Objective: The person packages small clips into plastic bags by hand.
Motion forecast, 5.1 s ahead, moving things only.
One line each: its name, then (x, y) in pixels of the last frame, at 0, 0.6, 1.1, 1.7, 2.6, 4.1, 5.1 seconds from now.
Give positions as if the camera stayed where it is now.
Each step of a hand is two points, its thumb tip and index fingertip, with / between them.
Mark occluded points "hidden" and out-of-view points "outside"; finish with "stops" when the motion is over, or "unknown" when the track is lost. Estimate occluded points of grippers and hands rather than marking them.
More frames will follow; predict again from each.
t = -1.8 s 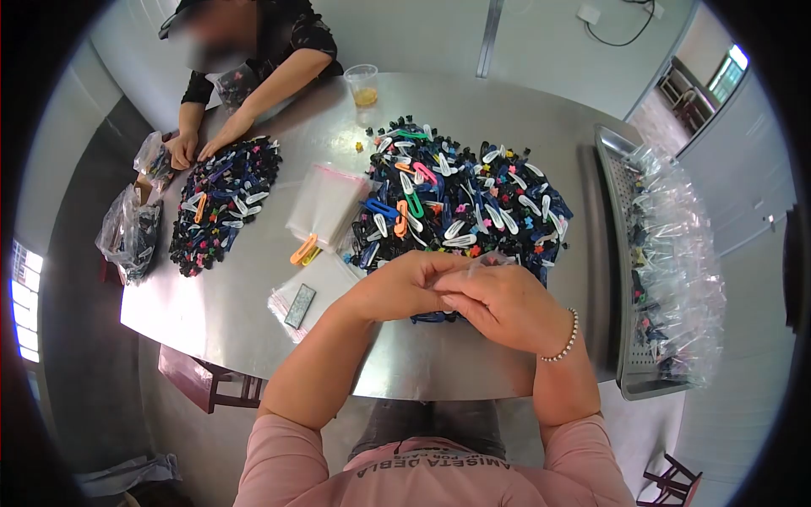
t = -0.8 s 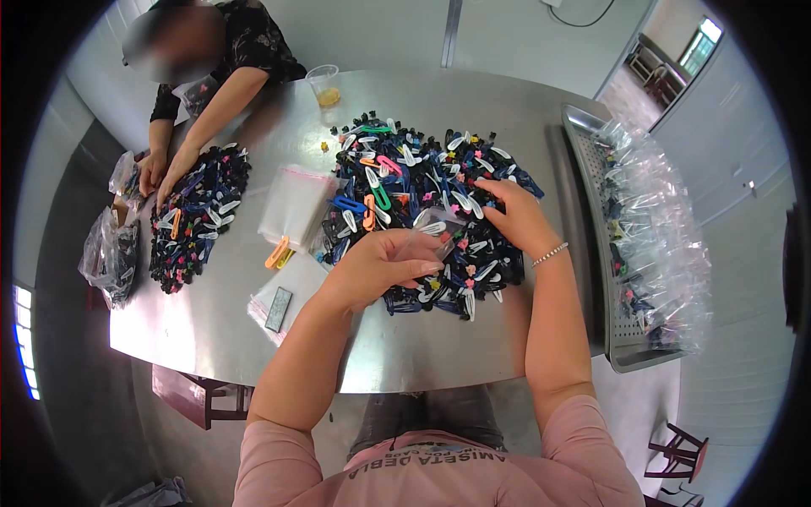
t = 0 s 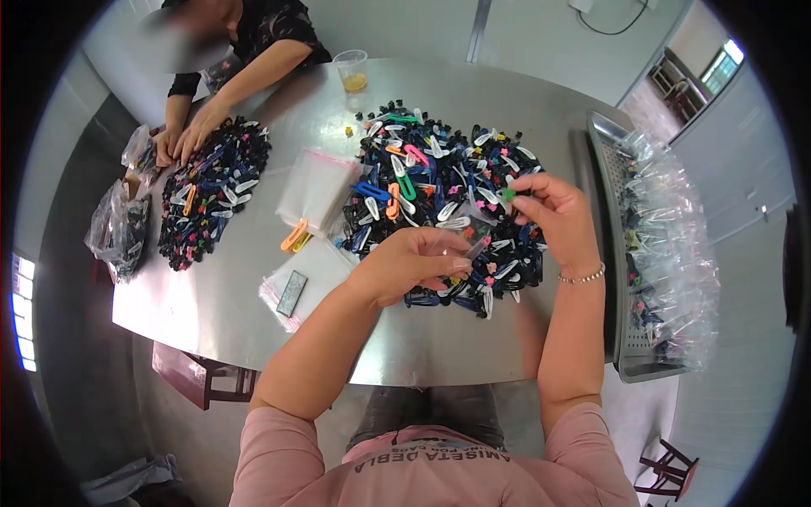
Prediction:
small clear plastic bag: (466, 233) (461, 246) (442, 215) (439, 213) (427, 205) (436, 212) (446, 221)
small bunch of green and dark clips: (508, 195) (482, 227) (451, 250) (442, 248) (430, 239) (435, 246) (445, 261)
left hand: (464, 261)/(469, 248) (465, 267)/(472, 252) (440, 223)/(467, 215) (433, 216)/(460, 213) (427, 210)/(444, 210) (438, 220)/(452, 220) (443, 218)/(466, 232)
right hand: (517, 201)/(511, 185) (483, 237)/(472, 217) (514, 194)/(509, 183) (532, 205)/(534, 202) (488, 199)/(489, 183) (517, 200)/(521, 201) (464, 240)/(461, 223)

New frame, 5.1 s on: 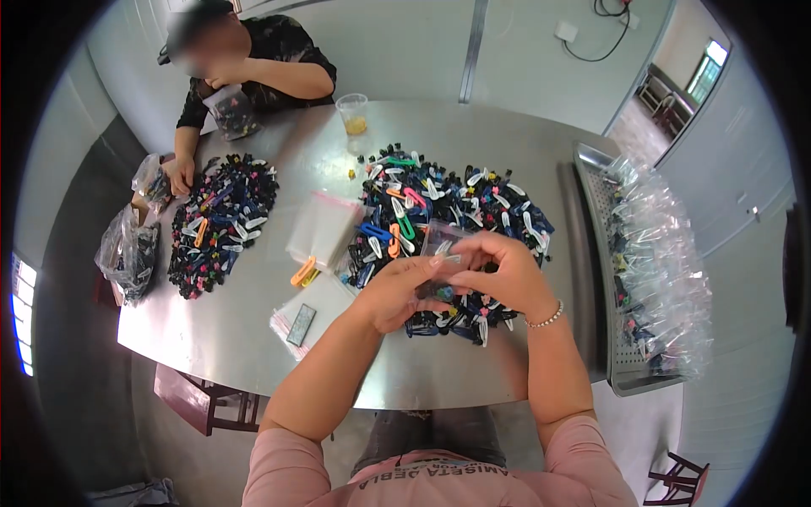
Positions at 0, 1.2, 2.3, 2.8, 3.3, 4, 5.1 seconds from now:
small clear plastic bag: (442, 257) (661, 339) hidden hidden hidden hidden hidden
small clear plastic bag: hidden hidden hidden hidden (313, 317) (314, 320) (428, 268)
left hand: (439, 255)/(461, 267) (453, 273)/(459, 267) (332, 333)/(332, 322) (327, 329)/(324, 331) (326, 332)/(322, 331) (289, 310)/(293, 312) (419, 240)/(427, 231)
right hand: (458, 274)/(455, 259) (663, 335)/(683, 325) (496, 347)/(494, 340) (494, 347)/(492, 342) (493, 345)/(492, 340) (496, 350)/(494, 344) (446, 287)/(442, 277)

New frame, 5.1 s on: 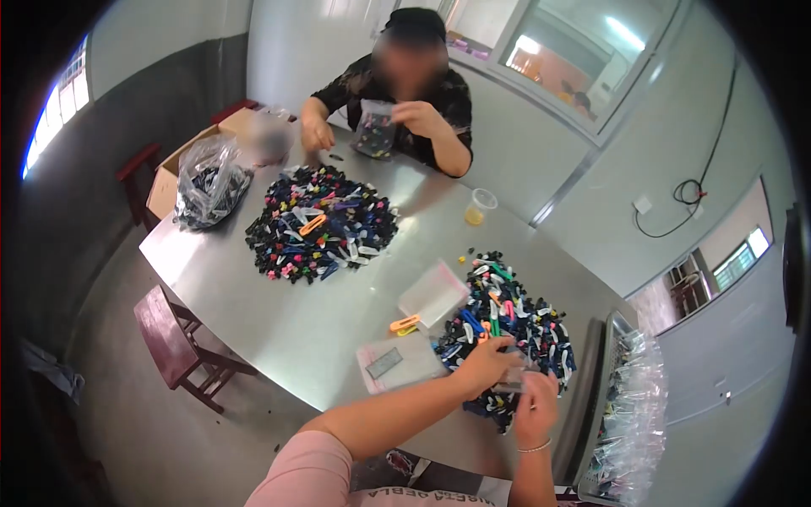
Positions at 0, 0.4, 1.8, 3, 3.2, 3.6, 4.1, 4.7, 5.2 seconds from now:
small clear plastic bag: (516, 369) (535, 359) hidden (522, 378) (523, 376) (520, 364) stops
left hand: (519, 348)/(519, 341) (524, 372)/(517, 374) (513, 404)/(534, 385) (516, 402)/(525, 390) (517, 400)/(526, 388) (516, 390)/(522, 376) (518, 389)/(522, 376) stops
right hand: (527, 386)/(527, 379) (541, 365)/(537, 361) (513, 389)/(513, 387) (579, 369)/(579, 366) (579, 367)/(579, 365) (543, 379)/(548, 363) (528, 382)/(536, 364) (529, 381)/(533, 364) (543, 369)/(543, 357)

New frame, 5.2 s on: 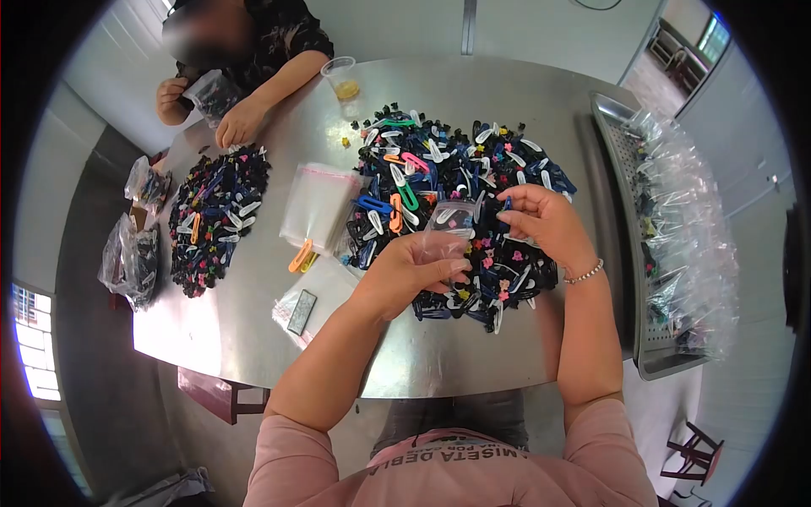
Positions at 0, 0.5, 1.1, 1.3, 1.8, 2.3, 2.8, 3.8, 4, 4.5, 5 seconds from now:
small clear plastic bag: (447, 231) (455, 239) (454, 252) (454, 252) (438, 221) (435, 218) (466, 241) (439, 221) (440, 221) (440, 222) (462, 250)
small bunch of green and blue clips: (508, 204) (510, 214) (471, 256) (461, 272) (445, 244) (438, 237) (461, 265) (439, 242) (439, 242) (440, 243) (458, 271)
small black clip: hidden hidden hidden hidden hidden (505, 228) (508, 209) hidden hidden hidden hidden
small dark clip: hidden hidden hidden hidden hidden hidden hidden hidden hidden (484, 233) (490, 217)
left hand: (461, 262)/(463, 245) (466, 273)/(472, 254) (472, 292)/(479, 269) (473, 293)/(481, 267) (455, 266)/(464, 220) (445, 242)/(456, 222) (449, 245)/(480, 254) (424, 221)/(455, 227) (426, 221)/(456, 228) (425, 221)/(457, 228) (445, 236)/(478, 254)
right hand: (504, 219)/(497, 201) (511, 223)/(504, 197) (483, 252)/(469, 249) (485, 245)/(470, 245) (528, 206)/(523, 196) (507, 224)/(518, 225) (507, 218)/(511, 213) (502, 252)/(498, 238) (504, 244)/(502, 234) (491, 237)/(496, 232) (497, 226)/(494, 206)

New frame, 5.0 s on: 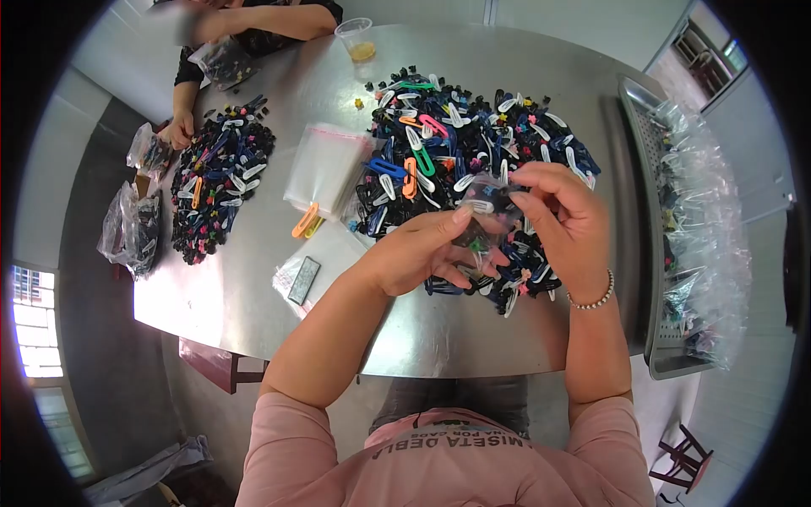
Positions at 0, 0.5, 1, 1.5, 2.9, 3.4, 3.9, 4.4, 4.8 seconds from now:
small clear plastic bag: (483, 222) (501, 188) (683, 165) (701, 234) hidden hidden hidden hidden hidden
small clear plastic bag: hidden hidden hidden hidden (316, 279) (426, 246) (459, 134) (470, 180) (491, 182)
small bunch of green and blue clips: (476, 245) (493, 220) (664, 178) hidden hidden hidden hidden hidden hidden
left hand: (465, 204)/(499, 228) (463, 198)/(497, 216) (482, 228)/(497, 224) (486, 237)/(496, 226) (296, 274)/(300, 282) (403, 197)/(411, 215) (444, 169)/(468, 156) (464, 207)/(466, 208) (471, 219)/(468, 214)
right hand: (523, 198)/(521, 176) (524, 202)/(522, 201) (703, 178)/(699, 180) (713, 231)/(724, 219) (533, 270)/(539, 250) (474, 260)/(461, 230) (482, 173)/(480, 178) (491, 198)/(482, 170) (496, 211)/(490, 193)

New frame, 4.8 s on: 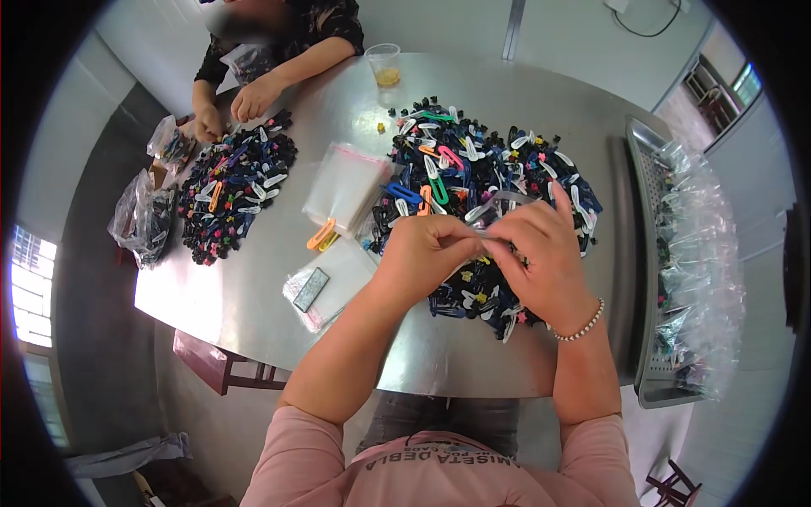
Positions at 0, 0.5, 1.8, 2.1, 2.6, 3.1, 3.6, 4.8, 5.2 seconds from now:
small clear plastic bag: (501, 215) (511, 231) (498, 244) (491, 235) (490, 222) (489, 224) (493, 225) (510, 258) (496, 231)
small bunch of green and pink clips: hidden hidden hidden hidden hidden (541, 198) (545, 198) hidden (506, 262)
left hand: (480, 247)/(477, 243) (488, 271)/(501, 253) (493, 297)/(508, 267) (490, 279)/(498, 248) (487, 268)/(493, 238) (487, 266)/(493, 239) (497, 262)/(501, 247) (505, 289)/(516, 268) (497, 266)/(510, 249)
right hand: (504, 242)/(499, 225) (495, 265)/(494, 259) (487, 277)/(489, 270) (573, 188)/(568, 182) (520, 235)/(524, 205) (552, 195)/(541, 187) (557, 199)/(545, 188) (527, 229)/(518, 206) (561, 199)/(551, 188)

